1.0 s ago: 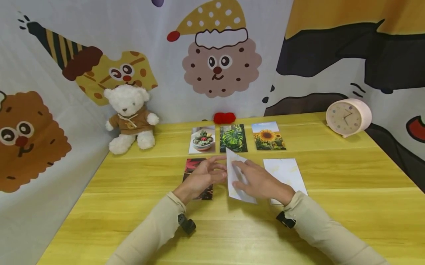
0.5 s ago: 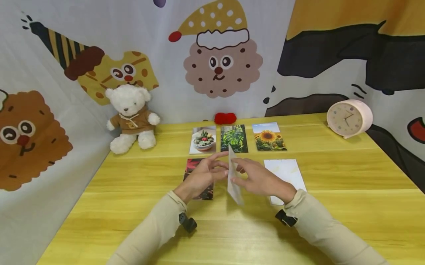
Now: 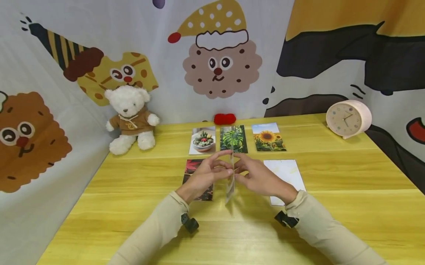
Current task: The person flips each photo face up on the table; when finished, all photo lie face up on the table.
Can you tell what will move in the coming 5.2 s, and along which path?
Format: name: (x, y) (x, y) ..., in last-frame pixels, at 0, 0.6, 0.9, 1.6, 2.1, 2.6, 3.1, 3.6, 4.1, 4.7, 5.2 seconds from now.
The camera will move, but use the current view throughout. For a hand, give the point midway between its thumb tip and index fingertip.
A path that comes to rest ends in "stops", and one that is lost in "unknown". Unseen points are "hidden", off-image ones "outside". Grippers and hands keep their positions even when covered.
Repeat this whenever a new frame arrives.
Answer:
fruit tart photo: (231, 177) (234, 171) (234, 168) (233, 170) (234, 177) stops
left hand: (234, 161) (232, 167) (223, 168) (219, 170) (219, 174) (219, 174) (218, 175) (220, 175) (219, 173) (244, 170) (268, 173)
right hand: (233, 164) (240, 160) (243, 158) (244, 163) (244, 171) (243, 174) (241, 175) (241, 175) (241, 175) (252, 168) (286, 173)

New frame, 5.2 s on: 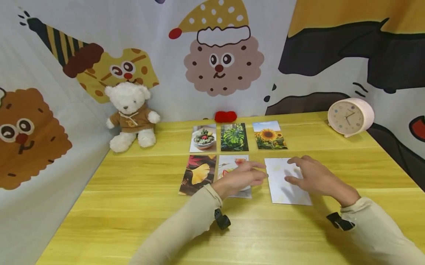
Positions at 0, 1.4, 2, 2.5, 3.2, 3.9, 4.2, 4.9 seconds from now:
croissant photo: (288, 180) (281, 174) (272, 172) (273, 161) (279, 156) (281, 169) (280, 175) (278, 176)
left hand: (269, 171) (266, 163) (270, 157) (276, 151) (264, 160) (265, 170) stops
right hand: (288, 172) (271, 167) (268, 157) (277, 141) (291, 146) (290, 166) (288, 173) (285, 175)

